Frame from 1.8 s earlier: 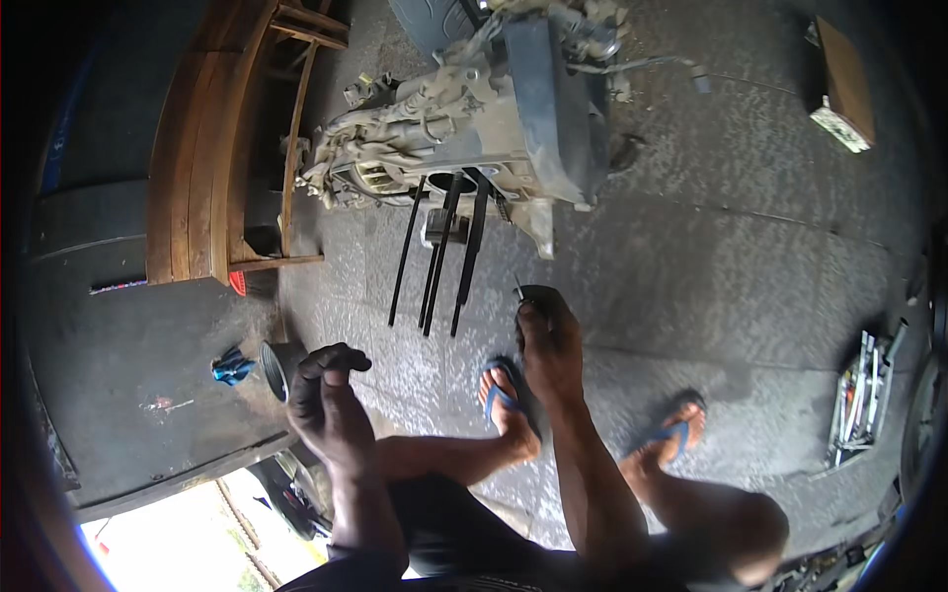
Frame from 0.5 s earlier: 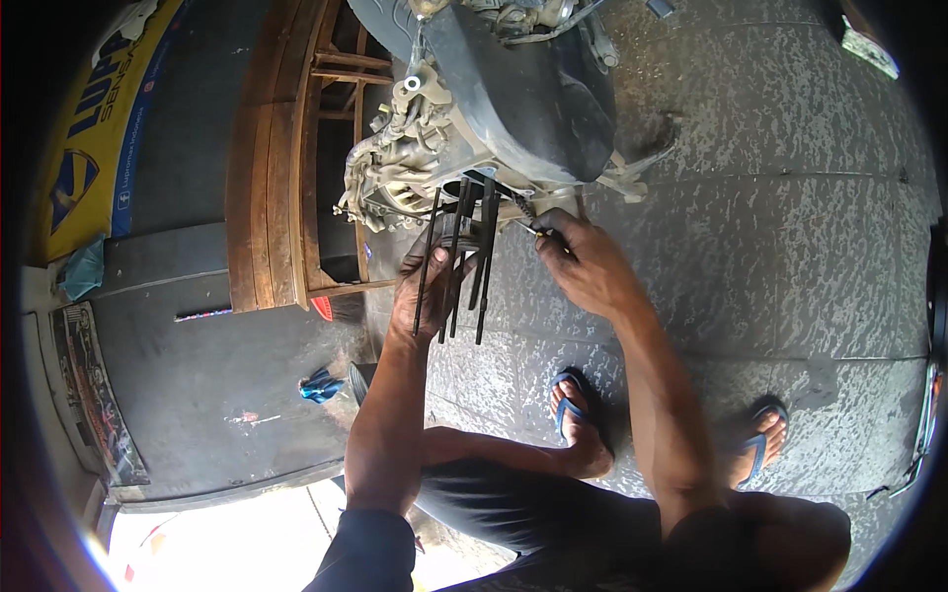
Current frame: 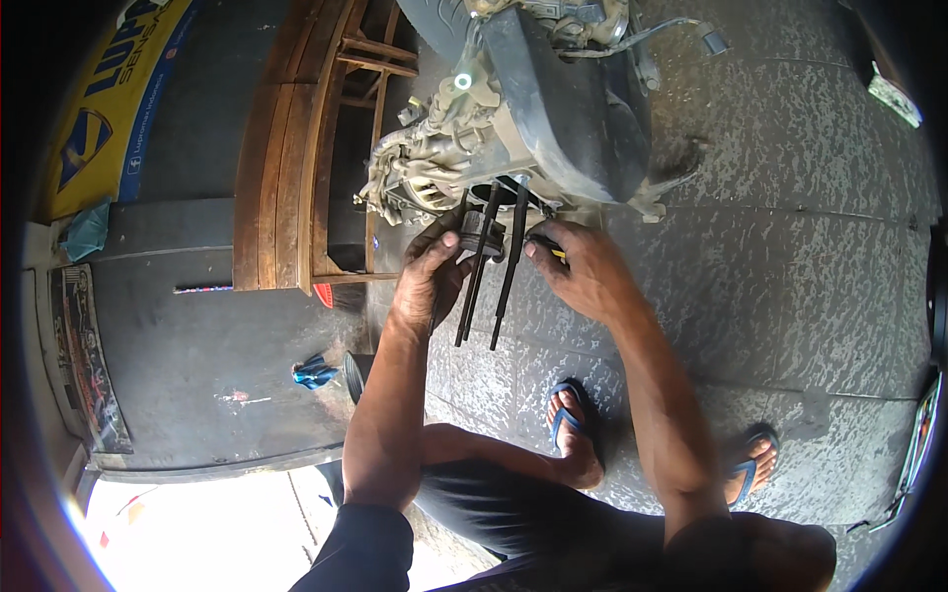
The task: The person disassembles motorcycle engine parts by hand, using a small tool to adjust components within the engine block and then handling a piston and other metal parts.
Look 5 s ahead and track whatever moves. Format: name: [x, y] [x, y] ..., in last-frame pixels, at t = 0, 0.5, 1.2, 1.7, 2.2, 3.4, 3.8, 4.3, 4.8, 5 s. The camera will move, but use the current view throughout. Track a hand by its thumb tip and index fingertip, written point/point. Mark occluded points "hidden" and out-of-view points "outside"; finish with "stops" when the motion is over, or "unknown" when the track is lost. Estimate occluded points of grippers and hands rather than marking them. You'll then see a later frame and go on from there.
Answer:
left hand: [453, 234]/[471, 207] [465, 236]/[471, 212] [464, 234]/[471, 212] [463, 231]/[471, 213] [463, 231]/[470, 211] [462, 231]/[472, 211] [466, 234]/[472, 214] [471, 235]/[478, 213] [465, 228]/[467, 208] [460, 243]/[454, 224]
right hand: [533, 247]/[541, 234] [527, 240]/[542, 237] [529, 236]/[539, 225] [516, 233]/[538, 252] [500, 228]/[532, 248] [498, 226]/[516, 247] [501, 229]/[520, 250] [537, 249]/[522, 281] [561, 354]/[537, 381] [560, 371]/[540, 402]

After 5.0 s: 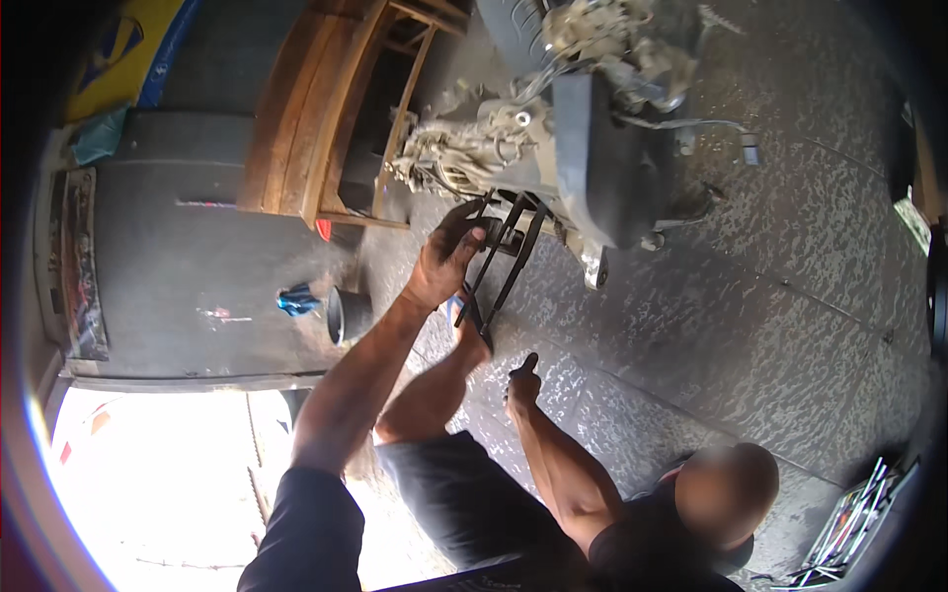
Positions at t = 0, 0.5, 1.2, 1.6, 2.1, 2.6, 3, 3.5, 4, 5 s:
small thin screwdriver: hidden hidden [551, 337] [542, 325] [503, 234] [516, 235] [525, 240] [533, 237] stops
metal engine piston: [499, 237] [513, 242] [492, 242] [478, 241] [495, 234] [496, 238] [513, 242] [497, 236] [502, 236] [530, 238]
left hand: [477, 232]/[474, 210] [480, 256]/[496, 211] [486, 233]/[524, 208] [450, 250]/[495, 240] [492, 210]/[500, 256] [485, 226]/[505, 265] [506, 229]/[525, 264] [490, 232]/[502, 264] [497, 230]/[505, 266] [529, 224]/[535, 259]
right hand: [532, 355]/[508, 378] [584, 299]/[578, 297] [546, 338]/[546, 320] [539, 324]/[539, 308] [492, 244]/[499, 220] [509, 241]/[513, 216] [513, 240]/[517, 223] [521, 233]/[524, 221] [526, 235]/[528, 234] [519, 235]/[536, 228]

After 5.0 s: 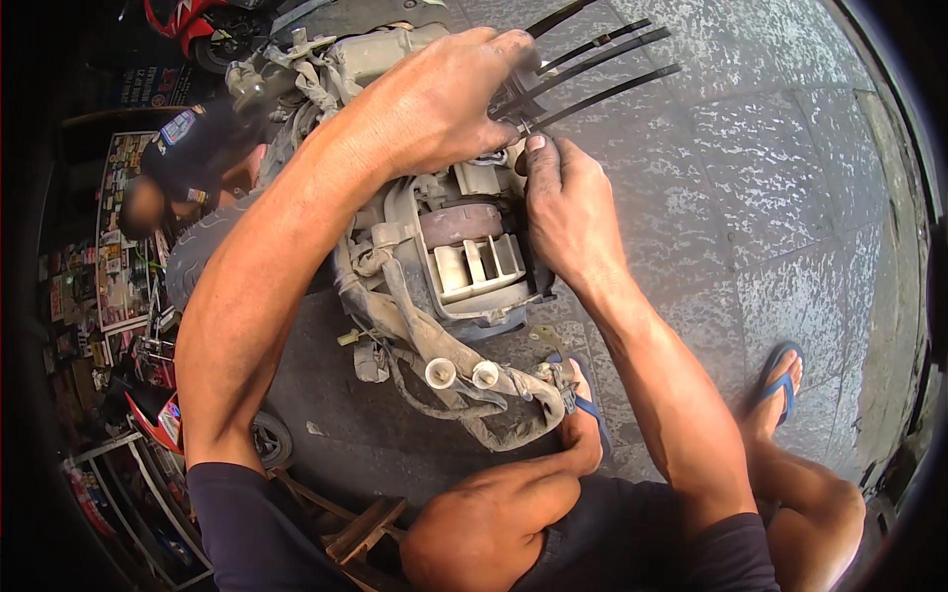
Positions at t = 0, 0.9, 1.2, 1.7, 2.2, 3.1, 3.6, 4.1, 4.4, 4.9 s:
left hand: [506, 121]/[518, 54] [519, 117]/[535, 53] [521, 112]/[534, 55] [527, 116]/[534, 53] [526, 59]/[514, 58] [560, 62]/[497, 61] [548, 52]/[495, 61] [525, 46]/[488, 59] [548, 49]/[508, 57] [526, 47]/[488, 57]
right hand: [539, 141]/[535, 161] [530, 123]/[542, 109] [536, 124]/[546, 129] [527, 123]/[532, 129] [529, 123]/[540, 115] [560, 130]/[554, 141] [576, 95]/[557, 81] [571, 113]/[554, 117] [568, 100]/[553, 102] [554, 88]/[537, 96]

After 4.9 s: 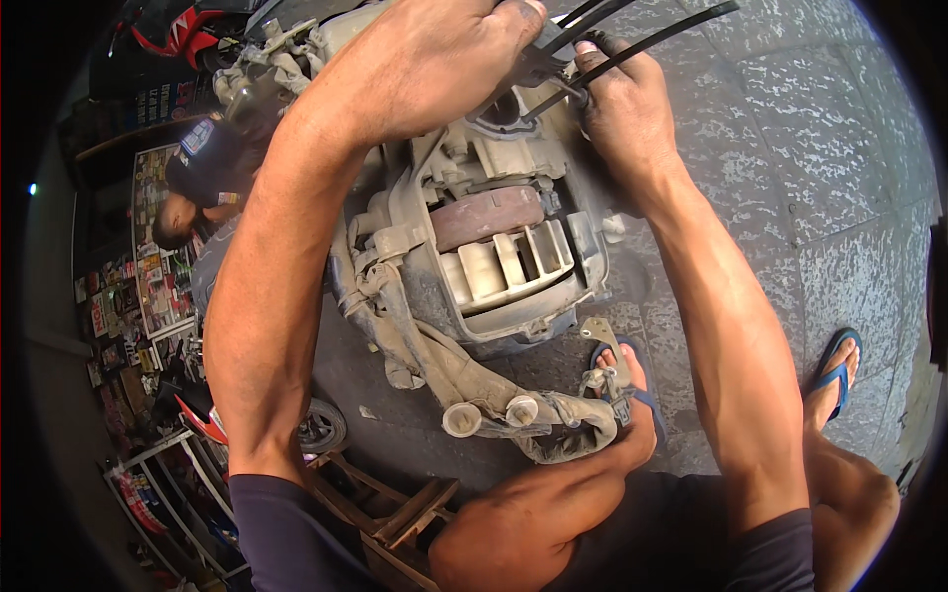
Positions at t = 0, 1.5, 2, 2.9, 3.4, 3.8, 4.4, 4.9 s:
small thin screwdriver: [572, 86] [574, 106] [622, 97] [669, 119] [653, 130] [604, 96] [576, 81] [583, 83]
metal engine piston: [539, 59] [533, 48] [543, 34] [530, 44] stops
left hand: outside/[495, 15] [560, 41]/[526, 29] outside/[522, 2] outside outside [406, 35]/[426, 33] [432, 66]/[436, 45] [509, 63]/[471, 53]
right hand: [583, 44]/[564, 57] [589, 116]/[580, 137] [644, 110]/[634, 120] [686, 131]/[667, 128] [670, 145]/[653, 145] [623, 111]/[613, 112] [598, 95]/[594, 97] [601, 100]/[596, 96]

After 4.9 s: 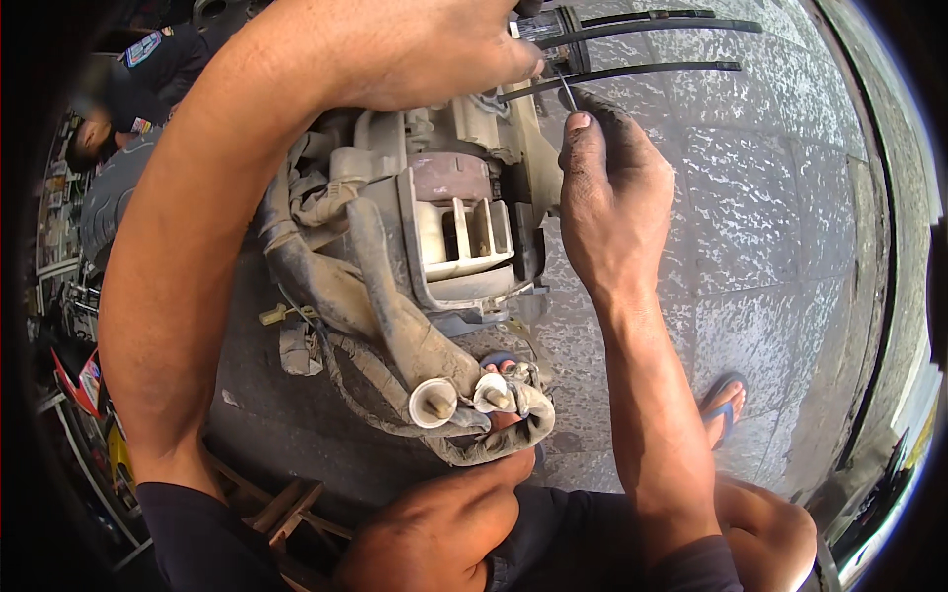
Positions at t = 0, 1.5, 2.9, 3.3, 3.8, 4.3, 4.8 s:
left hand: [548, 49]/[502, 26] [530, 60]/[521, 13] [357, 329]/[306, 325] unknown
right hand: [585, 120]/[573, 115] [565, 109]/[556, 114] [914, 370]/[902, 374] unknown

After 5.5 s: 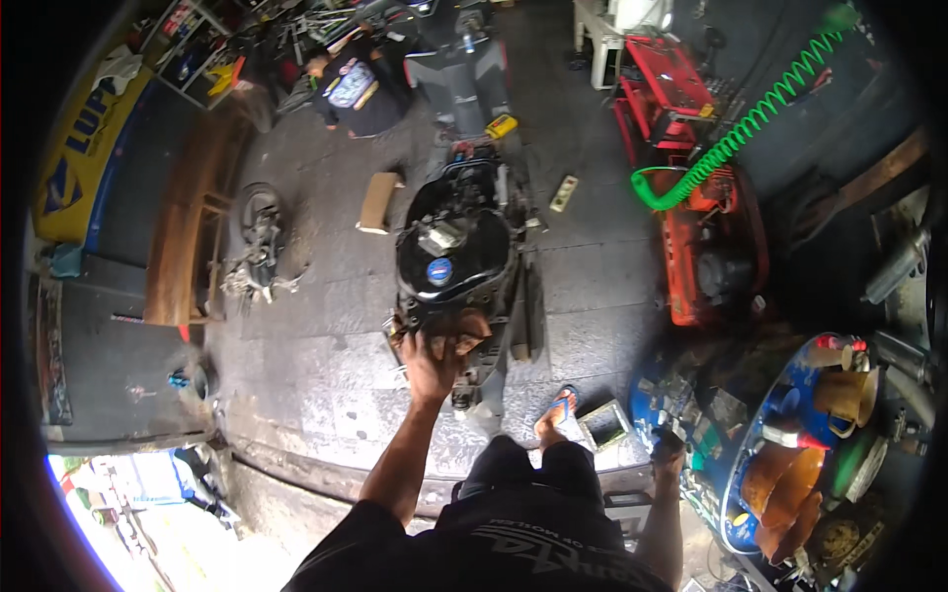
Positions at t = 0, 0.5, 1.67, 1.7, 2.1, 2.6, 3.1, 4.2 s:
round red tin can of tools: hidden hidden [635, 80] [635, 80] [635, 80] [635, 80] [635, 80] [604, 86]
left hand: [450, 344]/[429, 325] [459, 300]/[430, 294] [528, 208]/[517, 215] [529, 203]/[518, 210] [537, 192]/[528, 199] [529, 202]/[522, 209] [546, 225]/[543, 232] [564, 177]/[569, 186]
right hand: [661, 433]/[651, 432] [667, 301]/[666, 301] [694, 136]/[697, 136] [695, 136]/[697, 137] [695, 139]/[698, 144] [669, 126]/[675, 135] [645, 127]/[645, 134] [625, 130]/[622, 134]

